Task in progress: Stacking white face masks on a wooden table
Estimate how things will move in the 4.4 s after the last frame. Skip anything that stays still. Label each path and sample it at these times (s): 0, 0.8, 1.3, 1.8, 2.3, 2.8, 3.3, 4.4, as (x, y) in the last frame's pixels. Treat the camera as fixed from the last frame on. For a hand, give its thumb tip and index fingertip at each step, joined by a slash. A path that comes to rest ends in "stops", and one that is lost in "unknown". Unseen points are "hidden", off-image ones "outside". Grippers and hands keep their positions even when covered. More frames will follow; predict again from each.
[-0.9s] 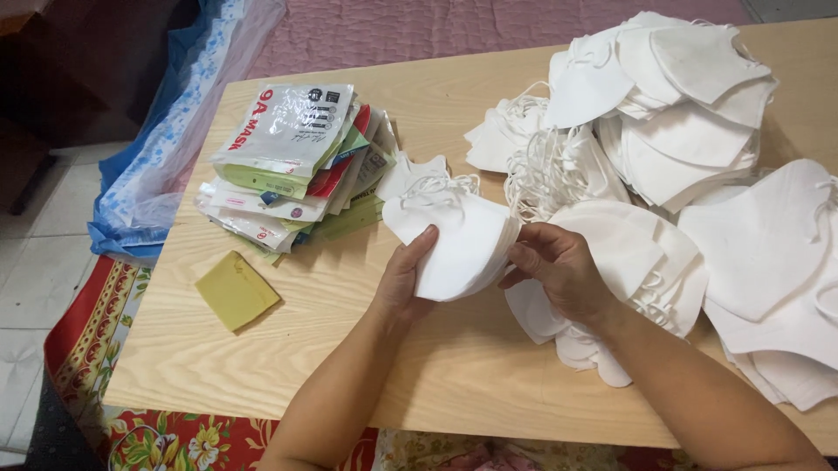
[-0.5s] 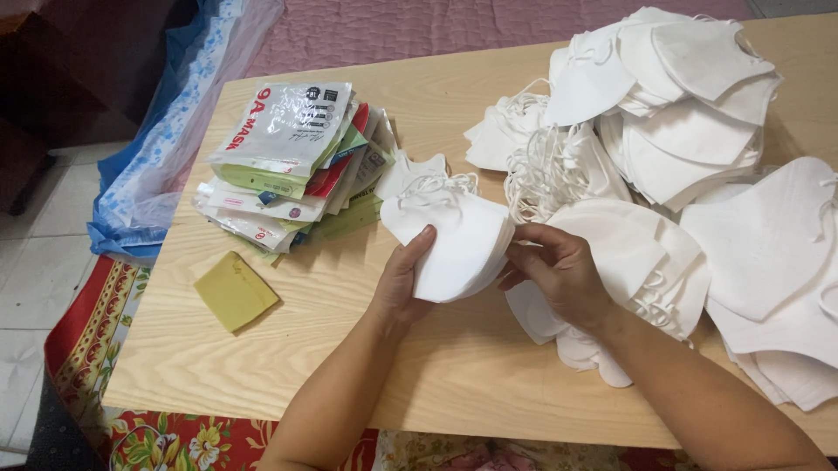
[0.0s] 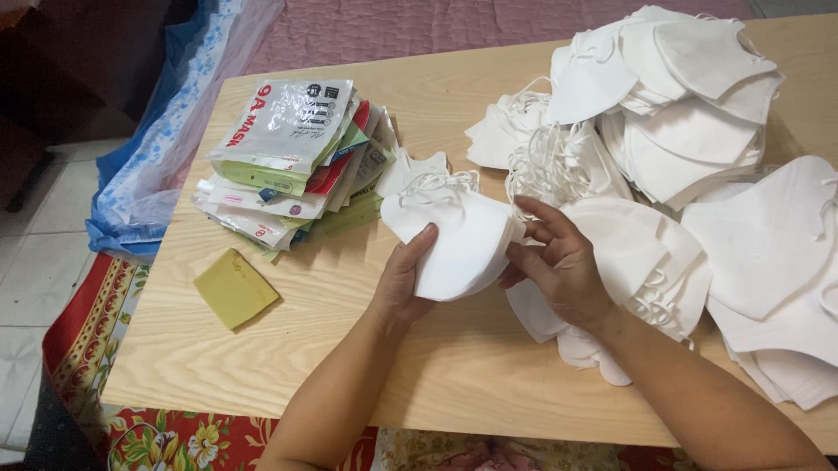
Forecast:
right hand: (510, 249)/(514, 204) (511, 253)/(521, 206) (517, 252)/(510, 231) (503, 262)/(508, 233) (501, 260)/(508, 230) (506, 259)/(517, 204) (509, 263)/(505, 235) (501, 263)/(507, 235)

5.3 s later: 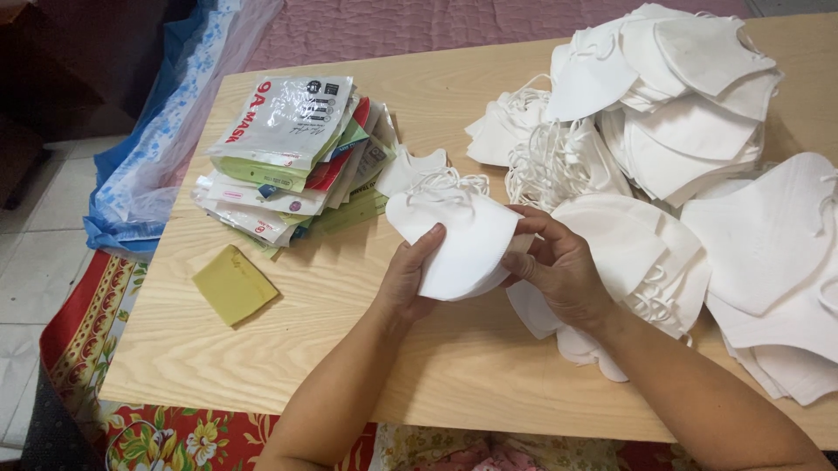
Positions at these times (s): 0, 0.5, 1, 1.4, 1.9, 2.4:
small stack of white face masks: (458, 238) (450, 230) (469, 231) (477, 241) (466, 254) (460, 254)
white 9A MASK plastic bag: (284, 119) (284, 119) (284, 119) (284, 119) (287, 122) (227, 112)
left hand: (447, 222)/(457, 224) (445, 218)/(442, 223) (428, 207)/(411, 205) (337, 160)/(336, 156) (311, 179)/(306, 171) (197, 173)/(212, 176)
right hand: (501, 257)/(503, 230) (505, 257)/(528, 182) (501, 244)/(504, 221) (502, 251)/(507, 219) (490, 263)/(490, 233) (489, 262)/(484, 229)

